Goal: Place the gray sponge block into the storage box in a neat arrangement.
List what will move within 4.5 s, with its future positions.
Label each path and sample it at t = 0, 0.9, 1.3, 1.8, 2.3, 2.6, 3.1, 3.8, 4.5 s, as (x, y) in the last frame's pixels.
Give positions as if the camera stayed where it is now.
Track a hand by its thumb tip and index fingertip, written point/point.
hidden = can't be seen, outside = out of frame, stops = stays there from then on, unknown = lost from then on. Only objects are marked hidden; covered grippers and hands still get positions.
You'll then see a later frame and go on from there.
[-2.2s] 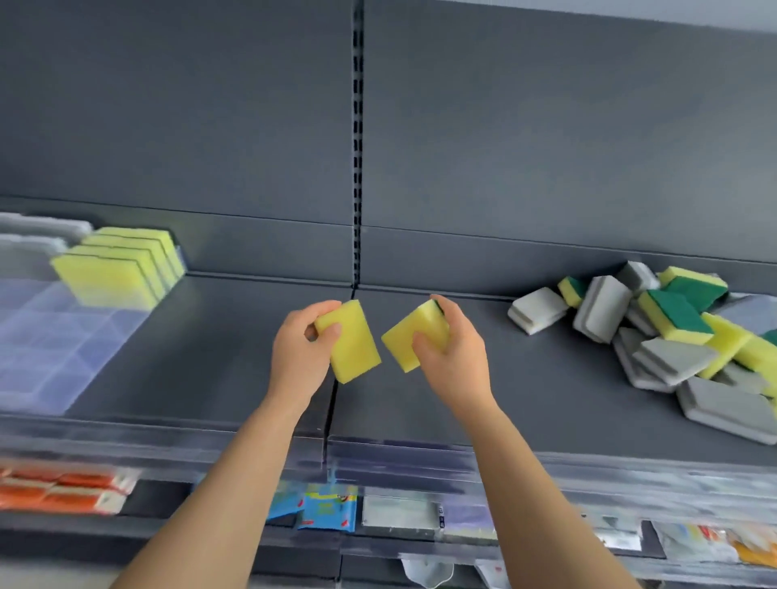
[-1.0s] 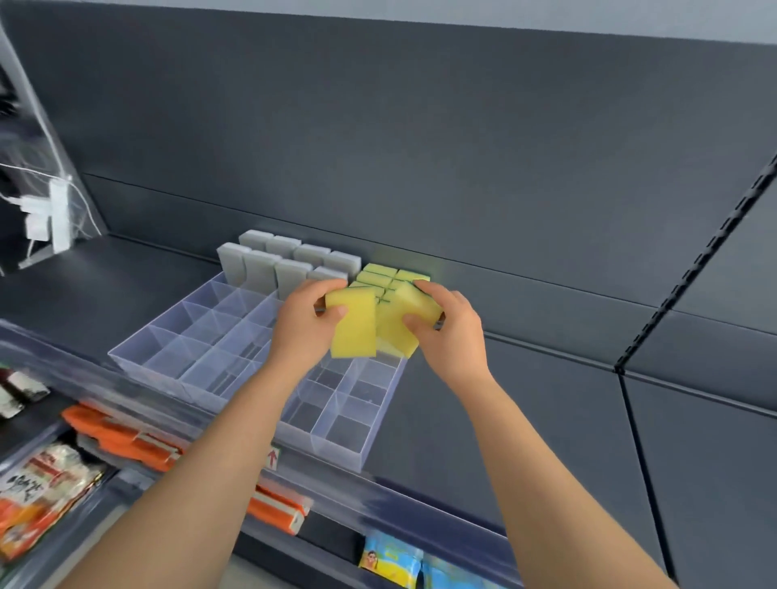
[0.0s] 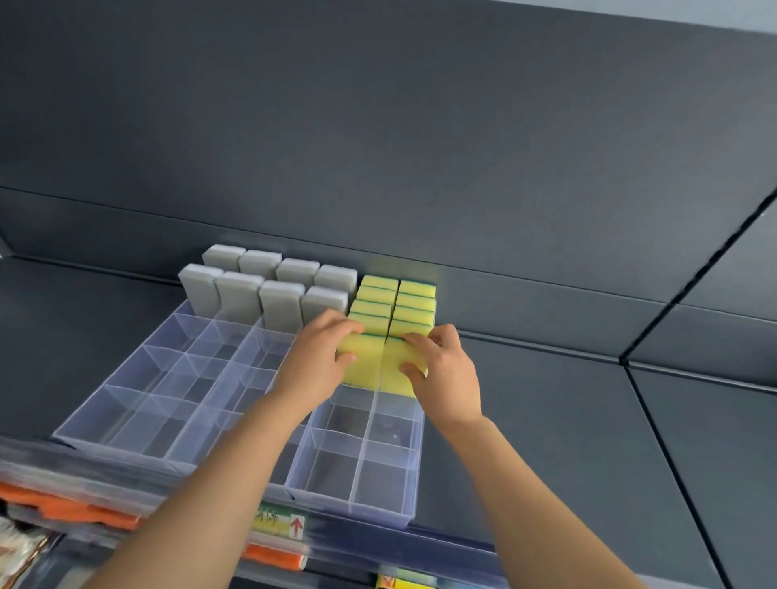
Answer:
left hand: (351, 353)/(362, 329) (374, 353)/(378, 325) (472, 396)/(481, 371) (675, 489)/(691, 471) outside outside outside outside outside
right hand: (406, 363)/(409, 335) (434, 367)/(444, 340) (521, 428)/(544, 399) outside outside outside outside outside outside

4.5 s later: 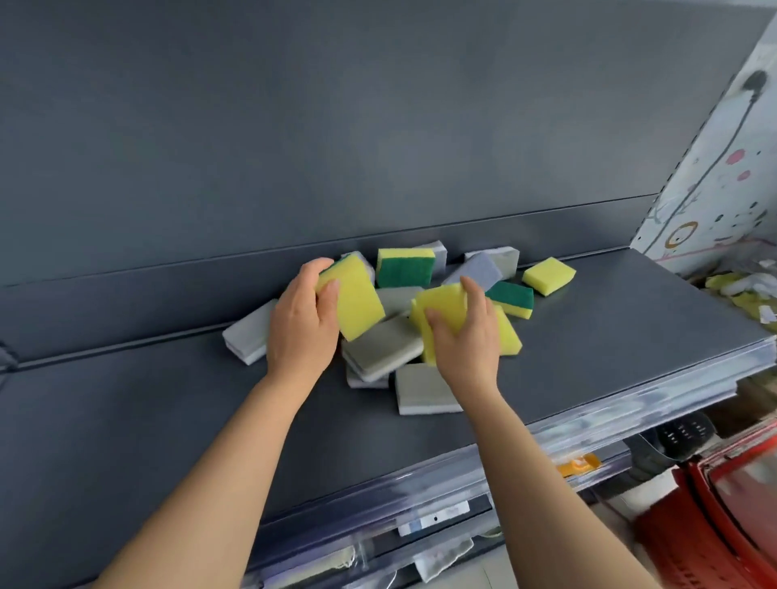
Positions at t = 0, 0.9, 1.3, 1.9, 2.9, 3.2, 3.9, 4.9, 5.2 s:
yellow sponge with green pad: (352, 296) outside outside outside outside outside outside outside outside
yellow sponge with green pad: (444, 318) outside outside outside outside outside outside outside outside
left hand: (329, 280)/(330, 264) outside outside outside outside outside outside outside outside
right hand: (429, 306)/(463, 275) outside outside outside outside outside outside outside outside

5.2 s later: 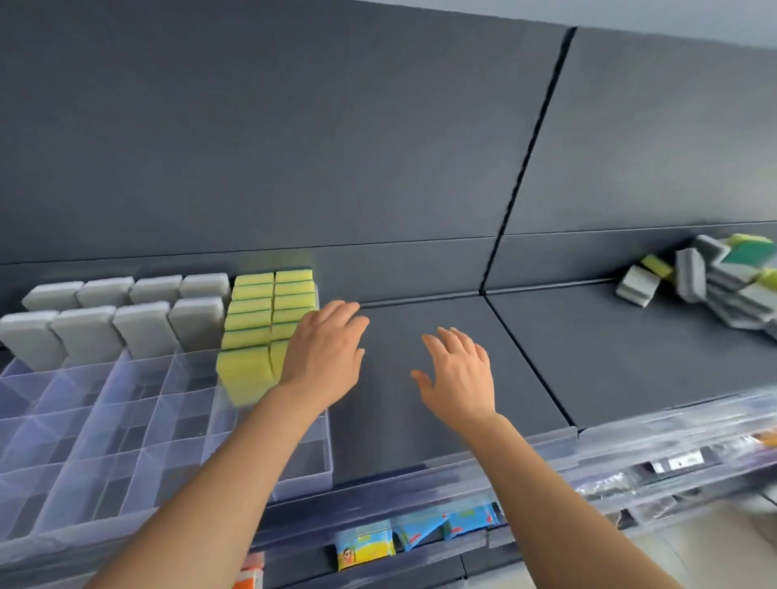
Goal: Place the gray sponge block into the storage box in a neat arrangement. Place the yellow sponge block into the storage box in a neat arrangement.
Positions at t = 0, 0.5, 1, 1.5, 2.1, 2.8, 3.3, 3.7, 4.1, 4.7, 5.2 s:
gray sponge block: (690, 274) (690, 274) (690, 274) (690, 274) (696, 277) (701, 301) (610, 370) (472, 456) (313, 496) (126, 407) (104, 366)
gray sponge block: hidden (764, 297) (764, 297) (764, 297) (773, 272) (754, 293) (692, 351) (574, 432) (405, 448) (195, 351) (155, 334)
left hand: (361, 348)/(365, 318) (545, 356)/(549, 336) (663, 338)/(667, 322) (705, 287)/(701, 265) (709, 283)/(694, 261) (736, 308)/(729, 285) (658, 383)/(630, 326) (517, 460)/(477, 420) (334, 505)/(288, 474) (113, 408)/(53, 365) (76, 367)/(34, 322)
right hand: (413, 365)/(425, 329) (617, 379)/(625, 349) (729, 366)/(737, 342) (761, 321)/(758, 292) (774, 290)/outside (752, 262)/(713, 262) (669, 318)/(649, 328) (530, 409)/(533, 410) (372, 422)/(381, 379) (186, 342)/(197, 299) (163, 324)/(165, 287)

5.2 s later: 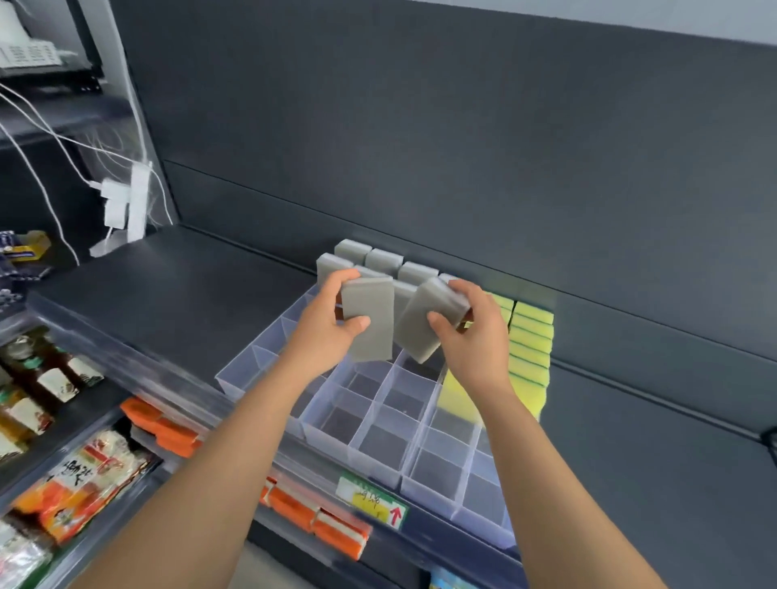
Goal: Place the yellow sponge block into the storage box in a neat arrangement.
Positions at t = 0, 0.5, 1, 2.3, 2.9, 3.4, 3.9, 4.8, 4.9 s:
gray sponge block: (368, 319) (381, 318) (385, 320) (386, 333) (406, 342) stops
gray sponge block: (430, 319) (432, 339) (424, 347) (426, 348) (418, 334) stops
left hand: (365, 316)/(365, 274) (375, 317)/(384, 279) (380, 318)/(392, 282) (374, 340)/(387, 299) (474, 384)/(498, 350) outside outside outside outside
right hand: (432, 312)/(447, 282) (439, 338)/(447, 309) (429, 349)/(434, 321) (424, 354)/(446, 321) (527, 431)/(570, 397) outside outside outside outside

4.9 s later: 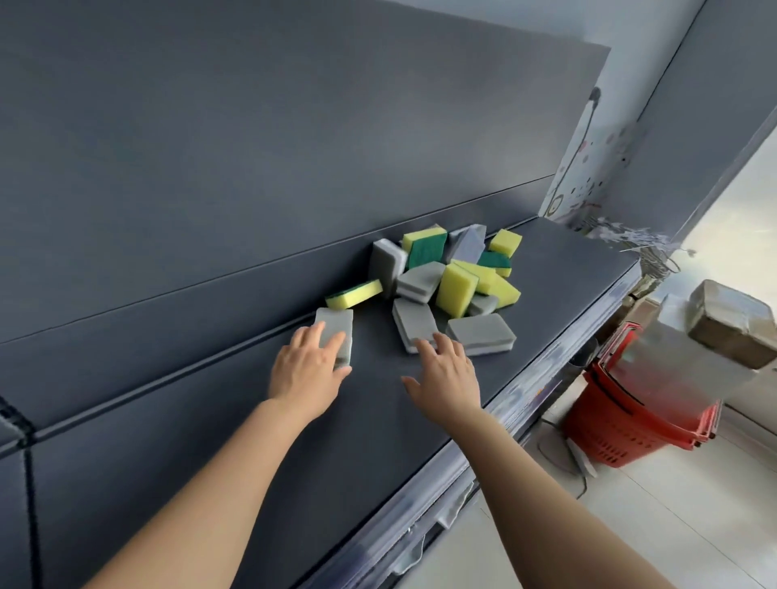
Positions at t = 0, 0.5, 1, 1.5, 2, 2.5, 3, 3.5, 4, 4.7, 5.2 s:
gray sponge block: (335, 335) (335, 354) (329, 385) (229, 470) outside hidden hidden hidden hidden hidden hidden
gray sponge block: (415, 323) (396, 342) (372, 355) (283, 396) outside hidden hidden hidden hidden hidden hidden
left hand: (348, 361)/(341, 328) (348, 349)/(321, 307) (347, 381)/(322, 352) (217, 453)/(187, 436) outside unknown
right hand: (402, 375)/(416, 339) (386, 344)/(399, 325) (356, 357)/(367, 324) (259, 380)/(254, 346) outside unknown

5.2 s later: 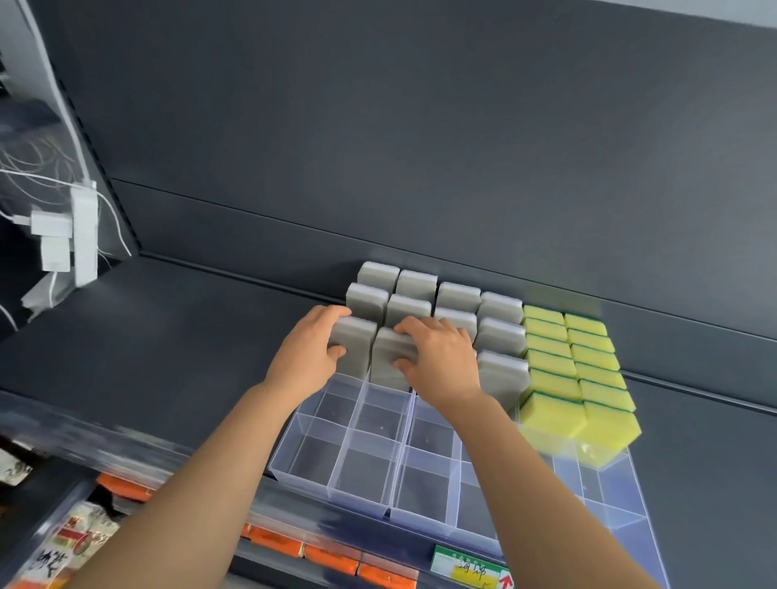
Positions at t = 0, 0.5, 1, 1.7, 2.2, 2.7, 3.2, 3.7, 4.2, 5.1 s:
left hand: (340, 346)/(347, 310) (357, 345)/(357, 294) (490, 359)/(507, 325) outside outside outside outside outside outside outside
right hand: (399, 356)/(398, 324) (396, 358)/(410, 315) (557, 393)/(582, 364) outside outside outside outside outside outside outside

